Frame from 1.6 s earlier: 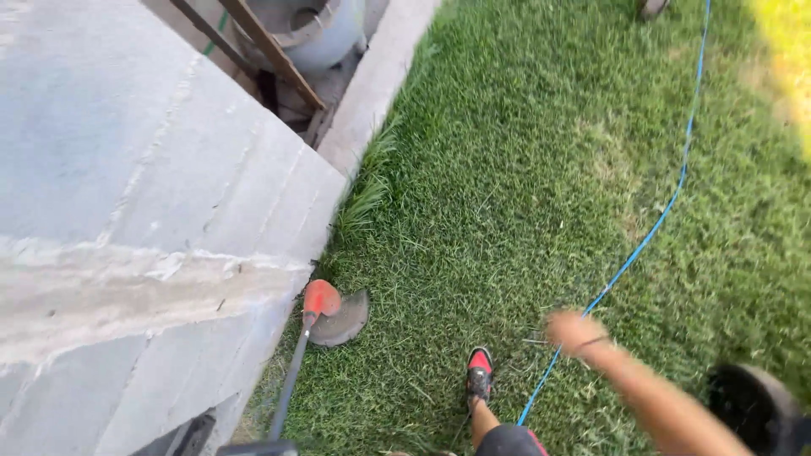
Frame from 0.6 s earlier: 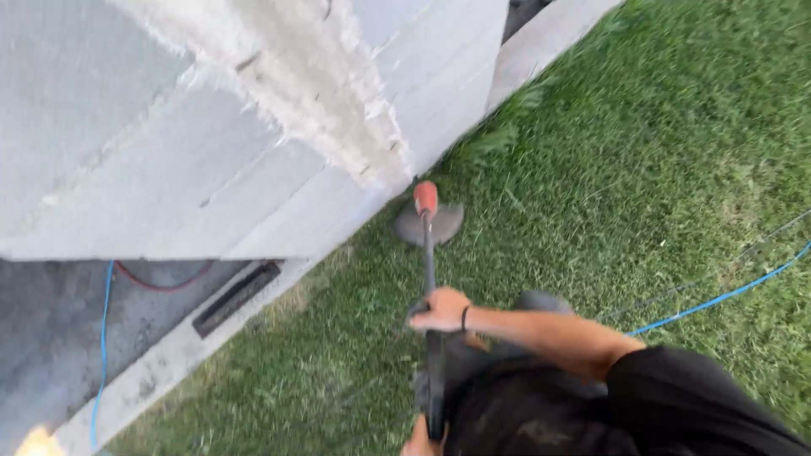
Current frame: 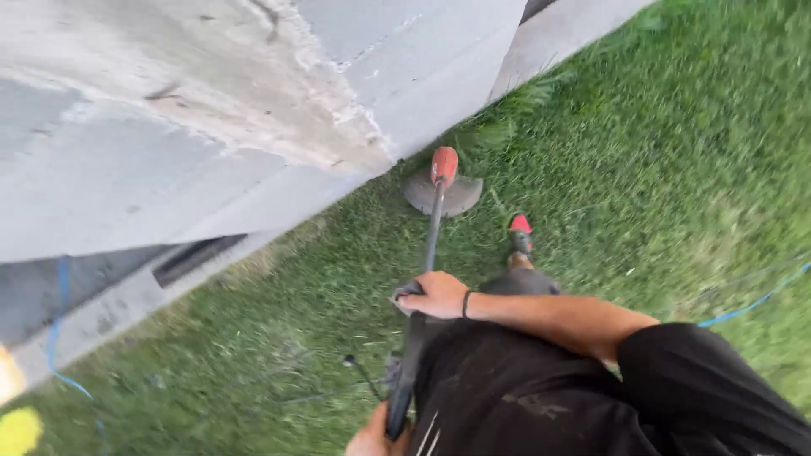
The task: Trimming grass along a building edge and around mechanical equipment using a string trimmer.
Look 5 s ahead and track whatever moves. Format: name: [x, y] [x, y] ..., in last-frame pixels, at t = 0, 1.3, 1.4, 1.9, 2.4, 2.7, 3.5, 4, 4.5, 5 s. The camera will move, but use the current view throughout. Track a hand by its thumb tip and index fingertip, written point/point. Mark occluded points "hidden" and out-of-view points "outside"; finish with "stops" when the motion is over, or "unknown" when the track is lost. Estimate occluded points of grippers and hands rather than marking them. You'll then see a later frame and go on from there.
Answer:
red string trimmer: [431, 251] [445, 263] [442, 266] [502, 226] [628, 153] [612, 161] [649, 122] [789, 32] [763, 53] [704, 116]
left hand: [409, 424]/[396, 403] [478, 452]/[478, 423] [485, 441]/[478, 423] [514, 408]/[512, 382] [622, 358]/[617, 319] [635, 368]/[626, 330] [665, 301]/[655, 273] outside/[804, 188] [808, 246]/[800, 218] [789, 312]/[772, 271]
right hand: [400, 299]/[416, 302] [439, 313]/[448, 314] [439, 316]/[450, 316] [495, 267]/[498, 271] [612, 194]/[623, 204] [611, 203]/[629, 207] [642, 158]/[661, 165] [784, 71]/[768, 85] [780, 85]/[764, 100] [731, 150]/[705, 154]

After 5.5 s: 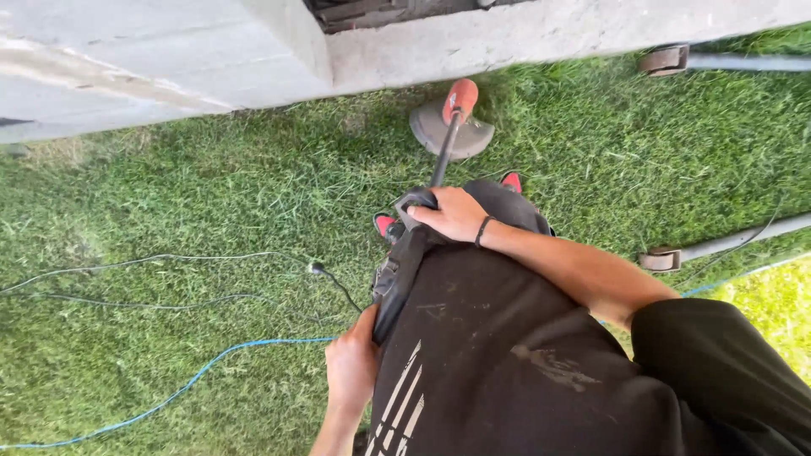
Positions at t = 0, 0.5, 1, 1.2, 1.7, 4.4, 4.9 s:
red string trimmer: [438, 174] [587, 138] [581, 148] [543, 175] [560, 165] hidden hidden
left hand: [369, 334]/[376, 315] [492, 295]/[507, 266] [506, 301]/[506, 282] [473, 340]/[486, 311] [506, 339]/[518, 306] unknown
right hand: [411, 210]/[413, 207] [558, 167]/[555, 174] [552, 178]/[546, 185] [522, 204]/[530, 214] [545, 194]/[535, 199] [670, 283]/[661, 288] [728, 265]/[716, 269]

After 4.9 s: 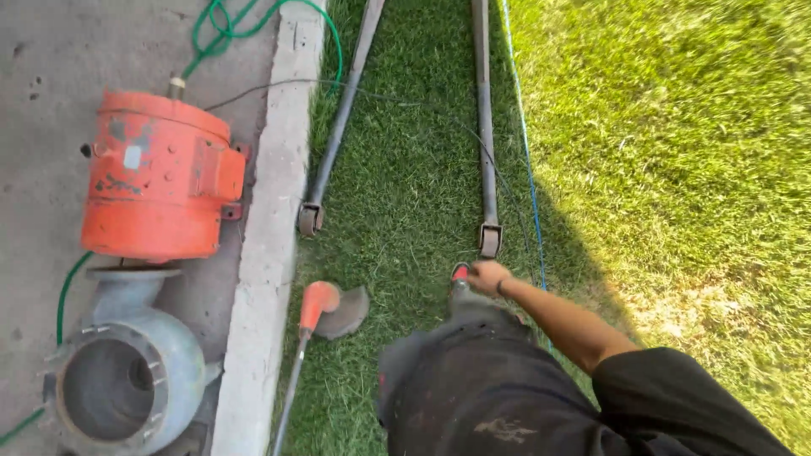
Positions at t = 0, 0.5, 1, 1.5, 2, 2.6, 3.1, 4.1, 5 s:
wheeled metal tube frame: [484, 108] [484, 108] [484, 108] [483, 163] [489, 145] [386, 166] [395, 143] [395, 196] [395, 196]
black power cable: [437, 111] [437, 111] [437, 111] [437, 111] [437, 111] [437, 111] [437, 111] [405, 163] [457, 169]
right hand: [465, 281]/[472, 280] [467, 225]/[473, 229] [470, 214]/[478, 224] [494, 202]/[508, 214] [492, 207]/[508, 216] [480, 216]/[480, 216] [498, 156]/[506, 139] [512, 205]/[523, 205] [577, 230]/[591, 245]

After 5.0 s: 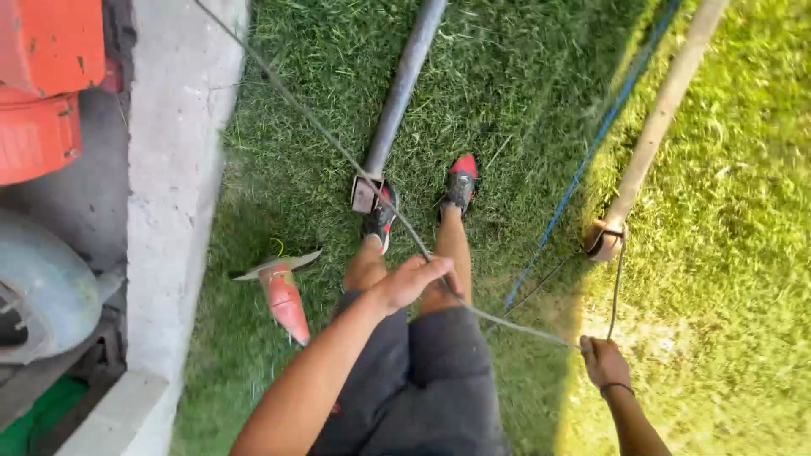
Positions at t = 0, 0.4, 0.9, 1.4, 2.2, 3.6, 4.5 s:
red string trimmer: [289, 310] [289, 310] [289, 310] [289, 310] [289, 310] [289, 310] [312, 364]
black power cable: [475, 310] [434, 362] [451, 371] [543, 454] [428, 349] hidden [347, 269]
left hand: [452, 265]/[460, 293] [373, 313]/[386, 324] [345, 330]/[363, 329] [508, 438]/[516, 440] [323, 311]/[321, 303] unknown
right hand: [582, 340]/[584, 363] [538, 324]/[540, 320] [535, 324]/[542, 327] [675, 386]/[681, 396] [540, 346]/[542, 341] [344, 386]/[348, 380] [405, 372]/[414, 364]

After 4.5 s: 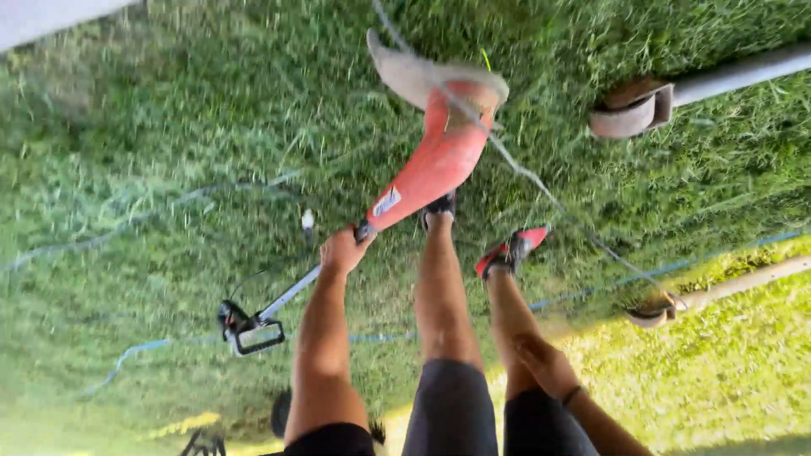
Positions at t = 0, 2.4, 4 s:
red string trimmer: [348, 244] outside hidden
left hand: [377, 227]/[364, 231] outside outside
right hand: [520, 341]/[515, 333] outside outside

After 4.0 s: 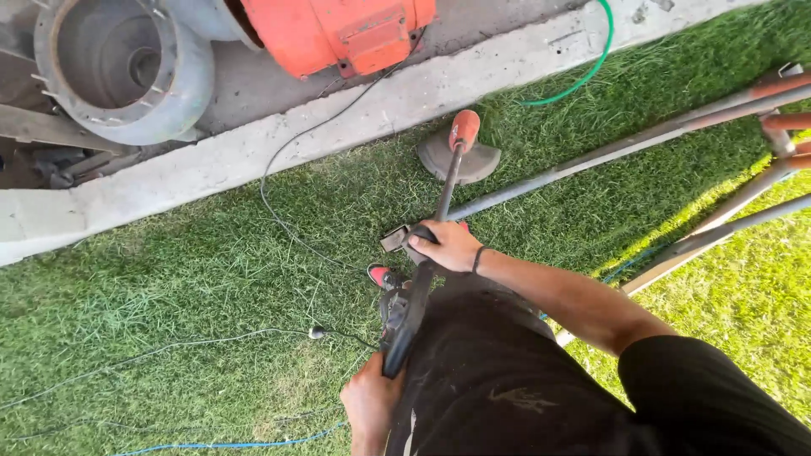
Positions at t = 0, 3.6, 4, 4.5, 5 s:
red string trimmer: [442, 212] [517, 188] [573, 173] [614, 160] [663, 133]
left hand: [403, 365]/[388, 371] [506, 340]/[493, 353] [563, 327]/[544, 338] [652, 333]/[637, 342] [640, 287]/[609, 294]
right hand: [412, 238]/[417, 247] [507, 227]/[521, 248] [563, 208]/[577, 228] [636, 196]/[637, 223] [662, 149]/[658, 181]

